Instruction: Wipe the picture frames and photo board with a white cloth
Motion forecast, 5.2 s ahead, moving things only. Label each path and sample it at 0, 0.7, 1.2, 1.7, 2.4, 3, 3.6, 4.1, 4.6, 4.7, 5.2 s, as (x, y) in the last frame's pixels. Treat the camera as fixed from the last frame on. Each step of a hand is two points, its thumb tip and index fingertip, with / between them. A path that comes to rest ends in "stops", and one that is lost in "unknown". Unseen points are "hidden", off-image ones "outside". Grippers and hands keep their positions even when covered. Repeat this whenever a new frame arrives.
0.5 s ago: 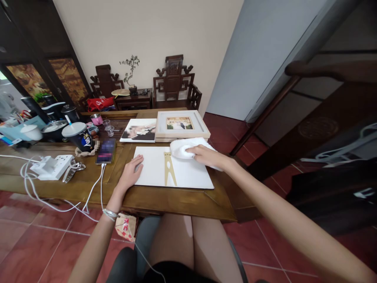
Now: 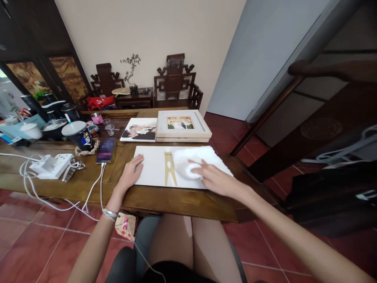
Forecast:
white fluffy cloth: (199, 164) (191, 152) (205, 180) (189, 148) (202, 173) (195, 157) (194, 155) (208, 189) (179, 155) (178, 160) (185, 140)
right hand: (208, 179)/(189, 177) (196, 163)/(181, 161) (220, 204)/(194, 201) (191, 152)/(178, 152) (215, 193)/(195, 191) (197, 172)/(182, 169) (196, 168)/(181, 164) (223, 217)/(196, 213) (177, 168)/(165, 163) (179, 178)/(165, 174) (193, 159)/(174, 154)

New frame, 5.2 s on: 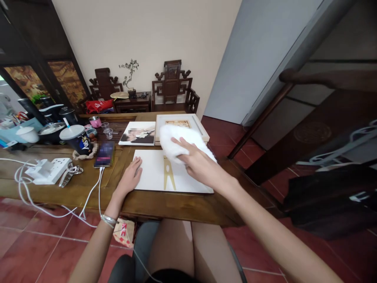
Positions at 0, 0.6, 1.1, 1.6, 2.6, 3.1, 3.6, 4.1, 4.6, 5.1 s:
white fluffy cloth: (183, 144) (169, 182) (163, 156) (167, 176) (164, 155) (164, 149) (201, 164) (189, 149) (206, 188) (192, 155)
right hand: (192, 163)/(173, 158) (161, 202)/(154, 199) (156, 167)/(148, 163) (161, 193)/(151, 189) (158, 165)/(152, 166) (160, 151)/(155, 154) (209, 177)/(194, 175) (193, 157)/(181, 157) (221, 211)/(202, 213) (196, 166)/(182, 163)

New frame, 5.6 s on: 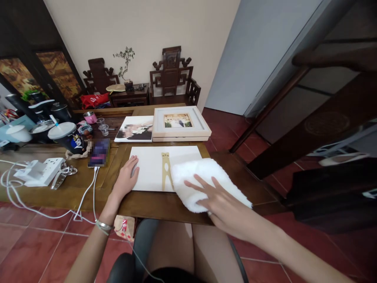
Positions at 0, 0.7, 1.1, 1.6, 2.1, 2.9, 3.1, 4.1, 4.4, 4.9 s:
white fluffy cloth: (204, 184) (191, 155) (205, 185) (193, 158) (197, 166) (206, 191) (196, 167) (174, 157) (172, 183) (164, 155)
right hand: (217, 210)/(194, 208) (197, 170)/(180, 168) (238, 205)/(216, 206) (199, 176)/(184, 176) (202, 185)/(185, 183) (219, 219)/(193, 214) (197, 185)/(179, 179) (168, 170)/(156, 163) (166, 210)/(155, 205) (155, 167)/(147, 162)

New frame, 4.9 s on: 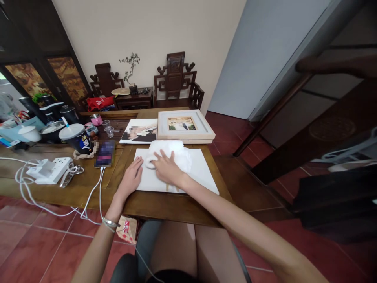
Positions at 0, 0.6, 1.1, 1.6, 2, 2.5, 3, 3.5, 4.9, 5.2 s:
white fluffy cloth: (168, 156) (166, 172) (156, 183) (154, 151) (175, 150) (203, 171) (192, 149) (211, 190) (194, 153) (205, 183)
left hand: (143, 168)/(145, 160) (142, 168)/(145, 161) (128, 158)/(135, 152) (143, 168)/(146, 162) stops
right hand: (159, 168)/(151, 163) (164, 189)/(152, 183) (150, 205)/(142, 204) (147, 157)/(142, 159) (172, 149)/(164, 150) (211, 188)/(196, 187) (192, 157)/(181, 158) (222, 214)/(197, 208) (191, 167)/(179, 164) (220, 205)/(201, 203)

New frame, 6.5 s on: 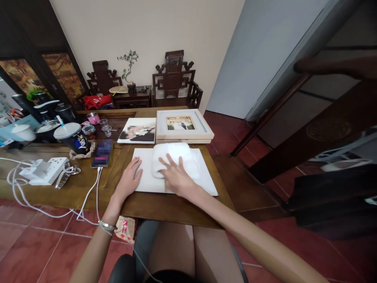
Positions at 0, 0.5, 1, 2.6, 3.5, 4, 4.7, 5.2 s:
white fluffy cloth: (175, 161) (169, 162) (168, 184) (187, 150) (193, 153) (199, 177) (208, 190) (191, 149)
right hand: (171, 179)/(159, 173) (163, 177)/(152, 171) (160, 205)/(149, 201) (186, 149)/(175, 147) (194, 167)/(181, 165) (215, 198)/(195, 195) (225, 214)/(204, 216) (194, 162)/(178, 158)

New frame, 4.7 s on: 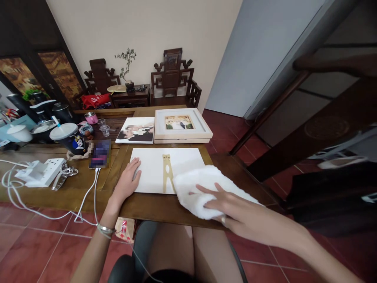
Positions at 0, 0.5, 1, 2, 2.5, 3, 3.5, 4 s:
white fluffy cloth: (207, 191) (190, 150) (204, 197) (172, 166) (168, 187) (156, 158) (163, 158) (162, 149)
left hand: (141, 171)/(142, 162) (141, 171)/(143, 163) (141, 171)/(143, 162) (139, 170)/(142, 160) (138, 171)/(142, 160) (131, 163)/(133, 154) (140, 169)/(142, 161) (140, 171)/(143, 162)
right hand: (224, 216)/(203, 217) (192, 163)/(177, 159) (233, 224)/(202, 224) (170, 183)/(155, 179) (162, 213)/(152, 209) (146, 175)/(140, 169) (161, 171)/(153, 170) (157, 153)/(152, 156)

